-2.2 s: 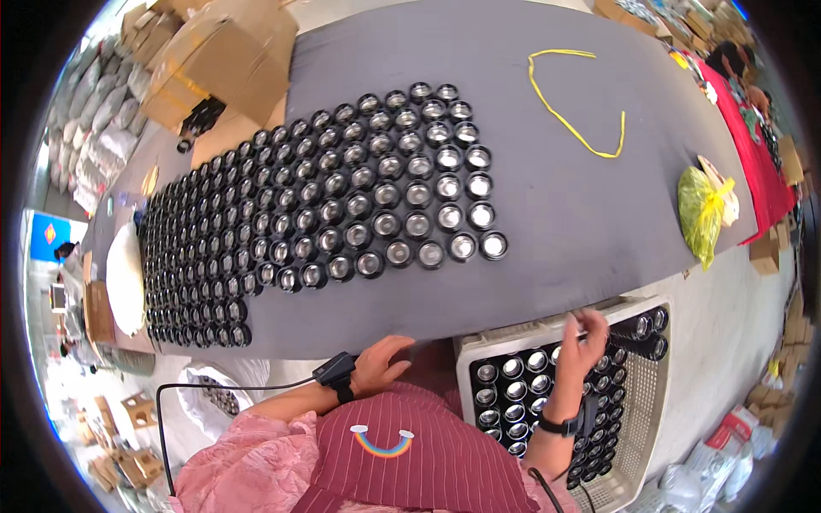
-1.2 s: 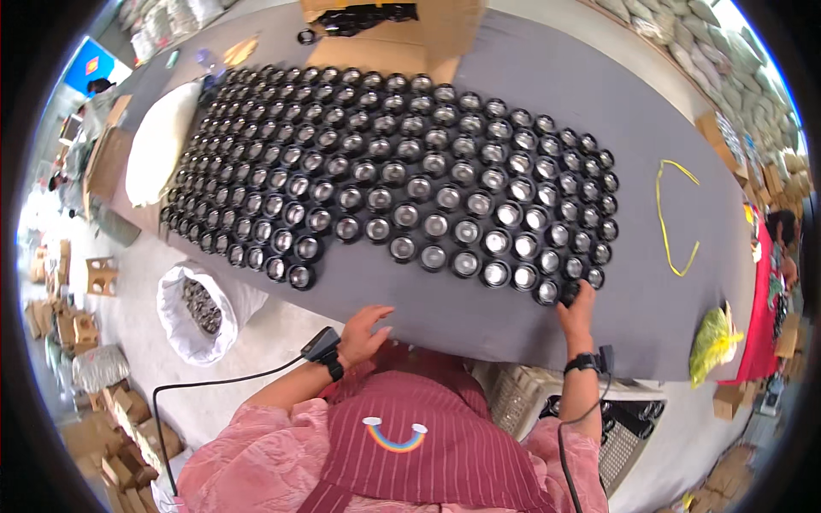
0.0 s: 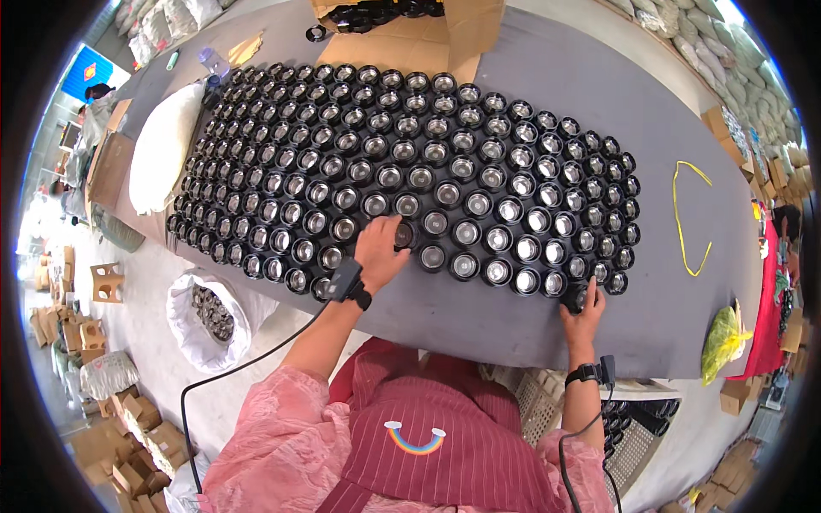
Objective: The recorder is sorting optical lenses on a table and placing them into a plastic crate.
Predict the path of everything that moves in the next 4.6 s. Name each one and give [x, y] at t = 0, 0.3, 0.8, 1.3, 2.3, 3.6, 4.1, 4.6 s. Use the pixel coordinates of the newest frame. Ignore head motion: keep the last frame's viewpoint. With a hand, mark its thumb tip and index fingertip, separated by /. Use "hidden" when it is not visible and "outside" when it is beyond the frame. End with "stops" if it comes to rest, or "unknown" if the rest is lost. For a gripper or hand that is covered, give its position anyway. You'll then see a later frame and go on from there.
stack of black-rimmed lenses: [576, 298] [579, 297] [559, 285] [557, 285] [536, 281] [517, 275] [554, 310] [623, 425]
stack of black-rimmed lenses: [403, 235] [405, 237] [409, 247] [431, 256] [467, 266] hidden hidden hidden
left hand: [407, 252]/[398, 217] [406, 256]/[402, 219] [414, 264]/[405, 226] [429, 275]/[432, 236] [466, 284]/[458, 243] [496, 283]/[491, 254] [529, 308]/[537, 283] [597, 411]/[625, 399]
right hand: [565, 309]/[594, 277] [566, 308]/[602, 280] [545, 298]/[577, 267] [539, 293]/[581, 276] [514, 293]/[559, 273] [497, 287]/[533, 261] [526, 320]/[570, 296] [608, 419]/[631, 413]

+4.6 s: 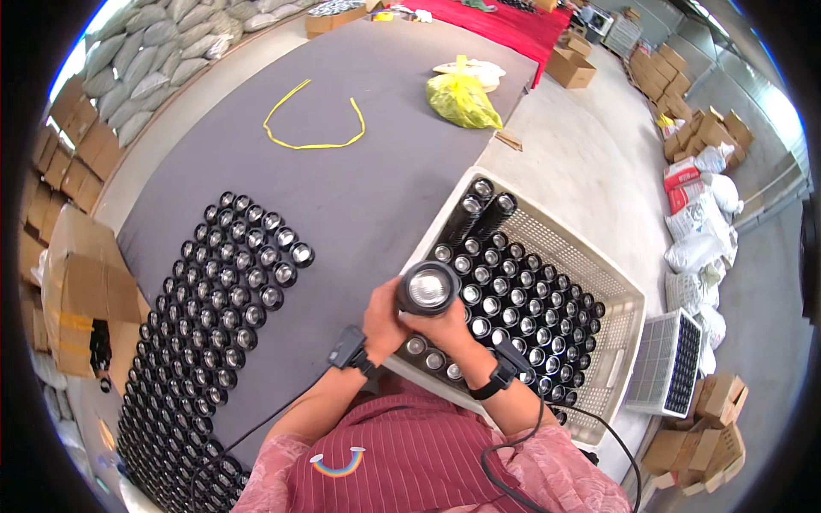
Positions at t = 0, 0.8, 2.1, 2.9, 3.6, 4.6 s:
stack of black-rimmed lenses: [428, 290] [495, 237] hidden hidden hidden hidden
stack of black-rimmed lenses: [301, 254] [301, 254] [312, 251] [304, 263] [285, 288] [263, 307]
left hand: [411, 311]/[403, 279] [336, 371]/[328, 345] [280, 441]/[263, 430] [234, 425]/[218, 420] [218, 427]/[196, 424] [225, 410]/[199, 406]
right hand: [401, 315]/[420, 275] [470, 249]/[487, 236] [319, 265]/[305, 252] [312, 274]/[296, 249] [295, 300]/[276, 273] [277, 320]/[253, 290]

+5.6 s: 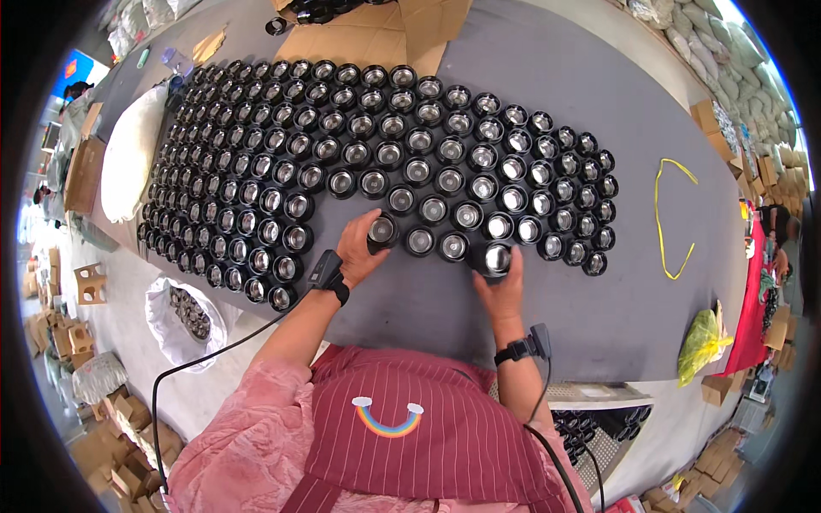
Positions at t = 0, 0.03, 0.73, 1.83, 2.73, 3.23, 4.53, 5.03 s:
stack of black-rimmed lenses: [493, 259] [492, 260] [494, 264] [466, 245] [493, 243] [570, 362] [596, 424] hidden
stack of black-rimmed lenses: [382, 232] [382, 234] [417, 242] hidden hidden hidden hidden hidden
left hand: [385, 252]/[379, 213] [387, 252]/[380, 213] [423, 265]/[403, 214] [462, 269]/[463, 216] [490, 279]/[498, 221] [572, 411]/[619, 371] [521, 400]/[553, 381] [543, 419]/[570, 397]
right hand: [476, 273]/[519, 248] [473, 273]/[513, 247] [471, 274]/[508, 252] [443, 256]/[462, 233] [444, 263]/[459, 236] [532, 352]/[553, 318] [583, 411]/[592, 419] [581, 420]/[585, 425]

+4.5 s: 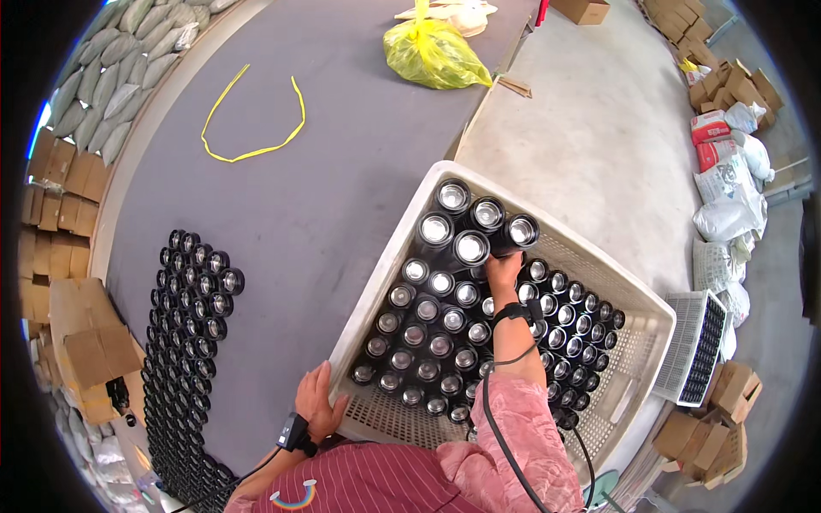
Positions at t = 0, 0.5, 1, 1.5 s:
left hand: [344, 398]/[326, 363] [360, 394]/[336, 360] [302, 469]/[285, 460] outside
right hand: [486, 253]/[507, 238] [496, 259]/[513, 249] [210, 378]/[214, 349] outside

